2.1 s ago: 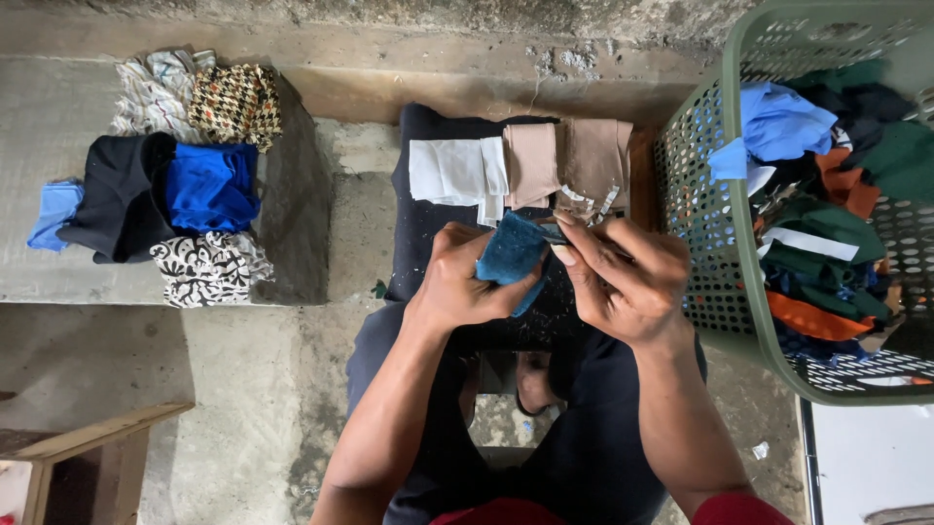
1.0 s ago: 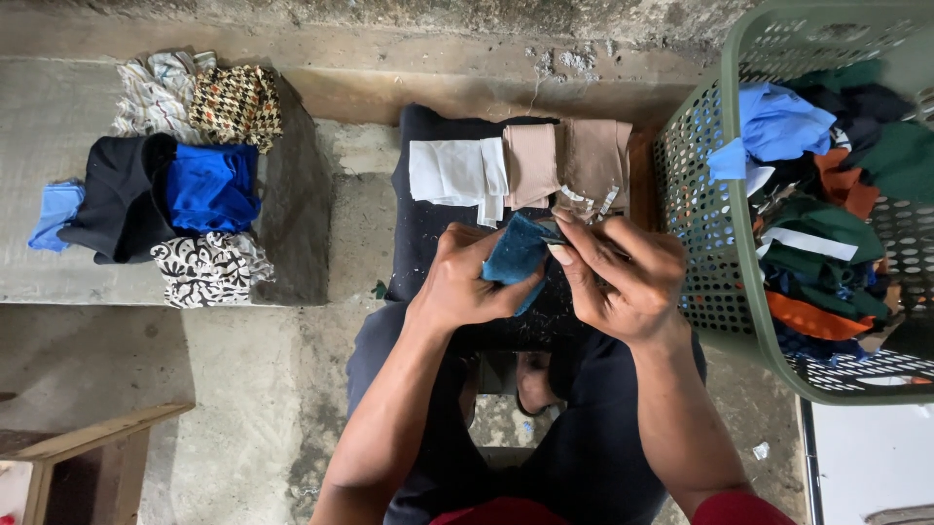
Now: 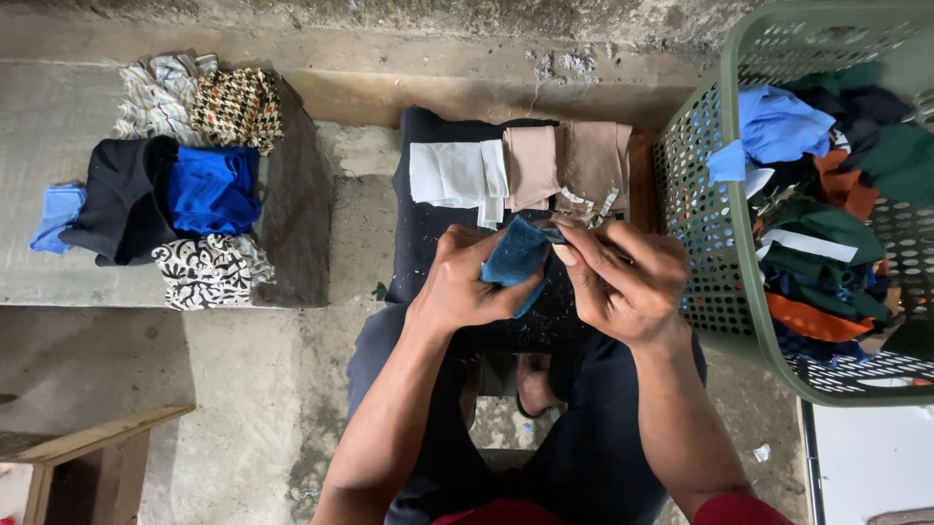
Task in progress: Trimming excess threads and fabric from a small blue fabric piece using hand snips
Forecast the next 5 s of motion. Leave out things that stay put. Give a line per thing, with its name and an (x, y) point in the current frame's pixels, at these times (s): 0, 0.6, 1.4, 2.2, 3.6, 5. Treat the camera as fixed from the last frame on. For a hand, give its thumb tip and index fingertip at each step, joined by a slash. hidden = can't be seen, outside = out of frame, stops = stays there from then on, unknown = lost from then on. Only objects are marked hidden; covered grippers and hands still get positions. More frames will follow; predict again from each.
teal blue fabric piece: (514, 257) (513, 257) (523, 260) (522, 260) (529, 263) (533, 259)
left hand: (547, 265)/(510, 278) (546, 267)/(513, 277) (552, 273)/(526, 268) (550, 275)/(535, 259) (550, 272)/(551, 247) (548, 271)/(556, 229)

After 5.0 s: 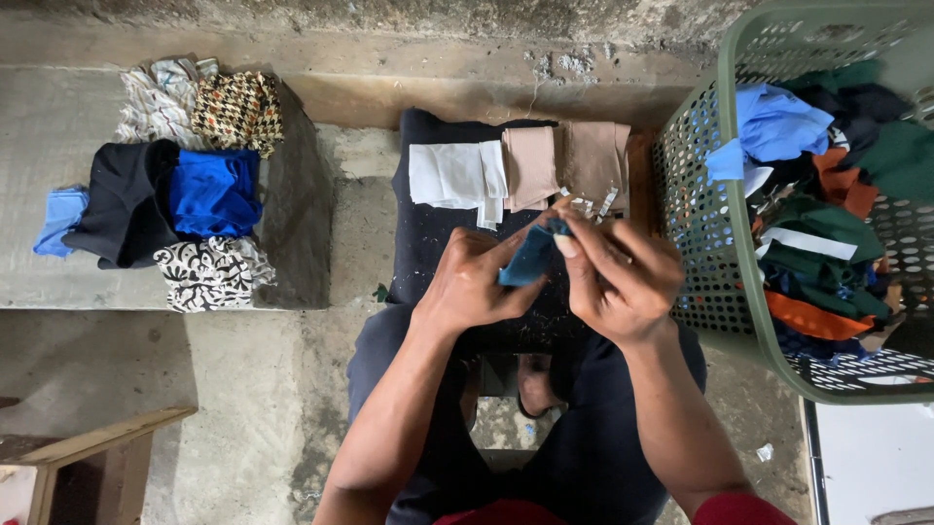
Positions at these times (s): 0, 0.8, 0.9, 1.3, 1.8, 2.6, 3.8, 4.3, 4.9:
teal blue fabric piece: (530, 258) (527, 263) (531, 266) (518, 254) (497, 249) (496, 252) (446, 193) (426, 181) (408, 213)
black and white thread snips: (566, 230) (607, 233) (610, 228) (598, 219) (614, 222) (586, 177) hidden hidden hidden
left hand: (546, 270)/(552, 229) (555, 267)/(534, 281) (546, 242)/(535, 261) (539, 218)/(535, 216) (531, 215)/(521, 216) (505, 183)/(509, 178) (486, 65)/(483, 63) unknown
right hand: (575, 235)/(564, 214) (556, 230)/(568, 237) (561, 227)/(570, 234) (565, 221)/(566, 223) (578, 199)/(571, 221) (576, 187)/(580, 199) (466, 265)/(466, 218) (543, 226)/(561, 268) (579, 239)/(607, 286)

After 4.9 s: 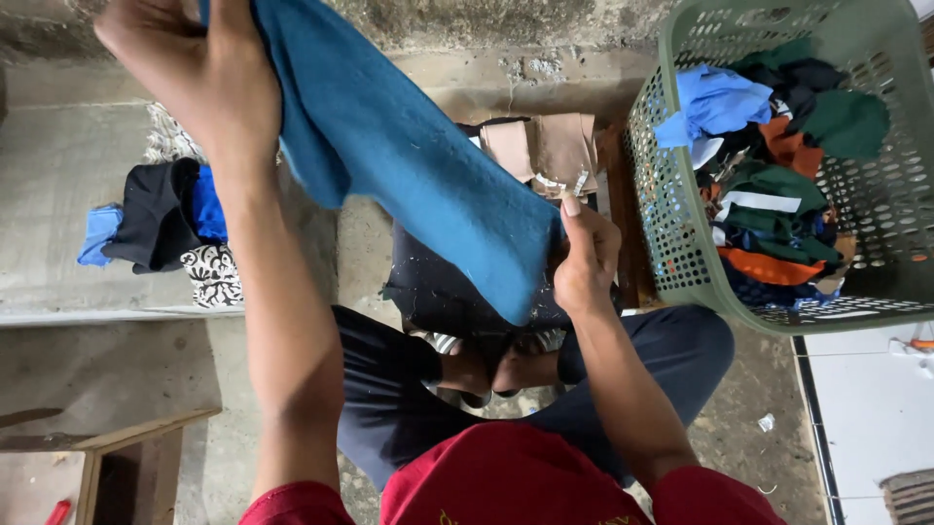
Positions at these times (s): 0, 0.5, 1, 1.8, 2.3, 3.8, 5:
teal blue fabric piece: (416, 168) (496, 272) (506, 281) (529, 314) (543, 312) (533, 322) (534, 329)
black and white thread snips: hidden hidden hidden (559, 247) (666, 269) (601, 280) (603, 284)
left hand: outside/(188, 45) (476, 208)/(476, 175) (518, 247)/(496, 252) (555, 278)/(509, 279) (568, 268)/(529, 267) (565, 275)/(564, 262) (564, 286)/(577, 262)
right hand: (567, 200)/(591, 245) (518, 210)/(541, 265) (553, 207)/(538, 234) (556, 250)/(565, 251) (590, 287)/(615, 226) (590, 268)/(586, 244) (605, 282)/(592, 261)

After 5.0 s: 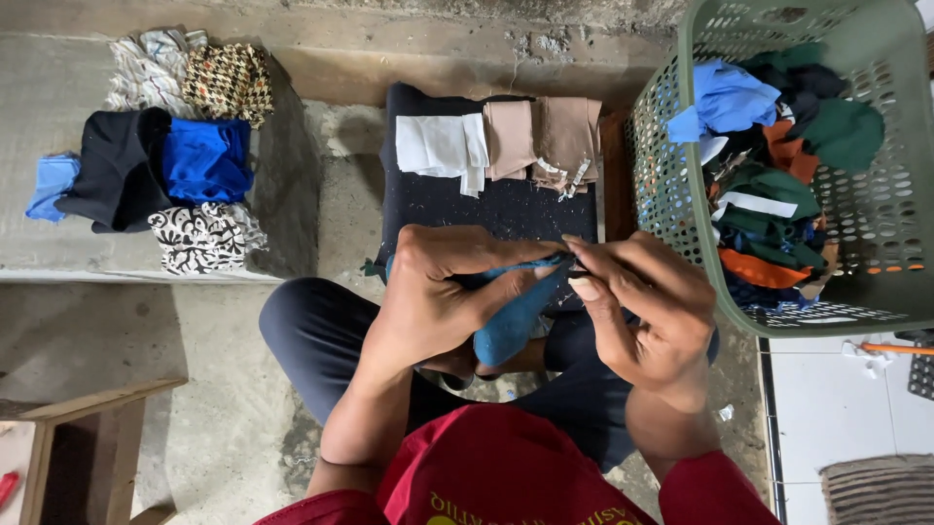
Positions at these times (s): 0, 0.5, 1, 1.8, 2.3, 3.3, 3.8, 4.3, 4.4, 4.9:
teal blue fabric piece: (509, 314) (508, 316) (510, 321) (502, 300) (486, 239) (499, 199) (500, 195) (496, 192) (494, 180) (490, 157)
black and white thread snips: (581, 268) (576, 271) (571, 270) (601, 218) hidden hidden (558, 259) stops
left hand: (540, 270)/(551, 245) (545, 272)/(556, 249) (546, 271)/(557, 251) (531, 252)/(537, 234) (500, 198)/(504, 188) (480, 175)/(484, 169) (500, 171)/(494, 149) (451, 152)/(461, 141) (441, 148)/(462, 129) (429, 118)/(456, 105)
right hand: (581, 266)/(568, 244) (572, 268)/(564, 252) (572, 268)/(567, 256) (584, 197)/(580, 186) (538, 234)/(555, 229) (522, 263)/(520, 243) (532, 170)/(530, 174) (562, 126)/(556, 141) (557, 126)/(553, 135) (535, 108)/(534, 111)

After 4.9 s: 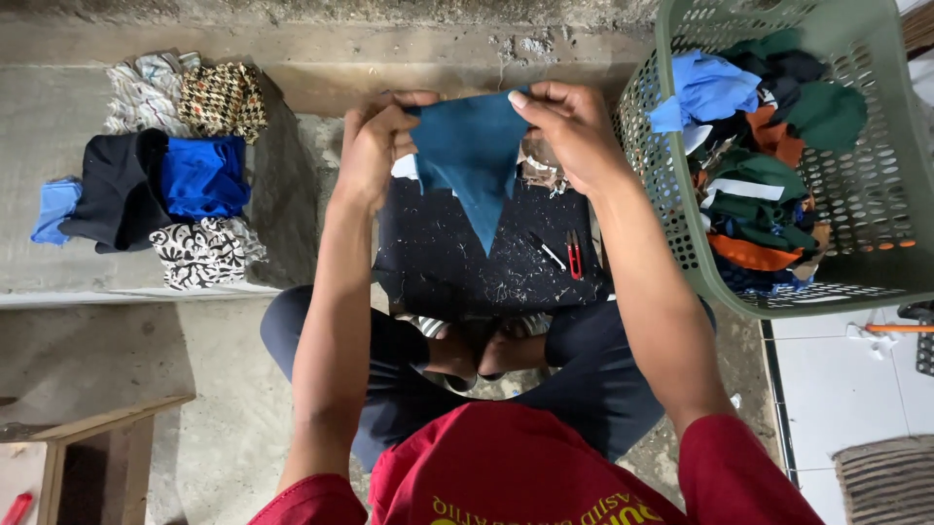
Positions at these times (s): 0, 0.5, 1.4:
teal blue fabric piece: (473, 153) (469, 126) (457, 232)
left hand: (411, 118)/(437, 104) (428, 111)/(428, 91) (435, 230)/(422, 217)
right hand: (514, 104)/(514, 106) (516, 98)/(514, 100) (486, 225)/(496, 215)

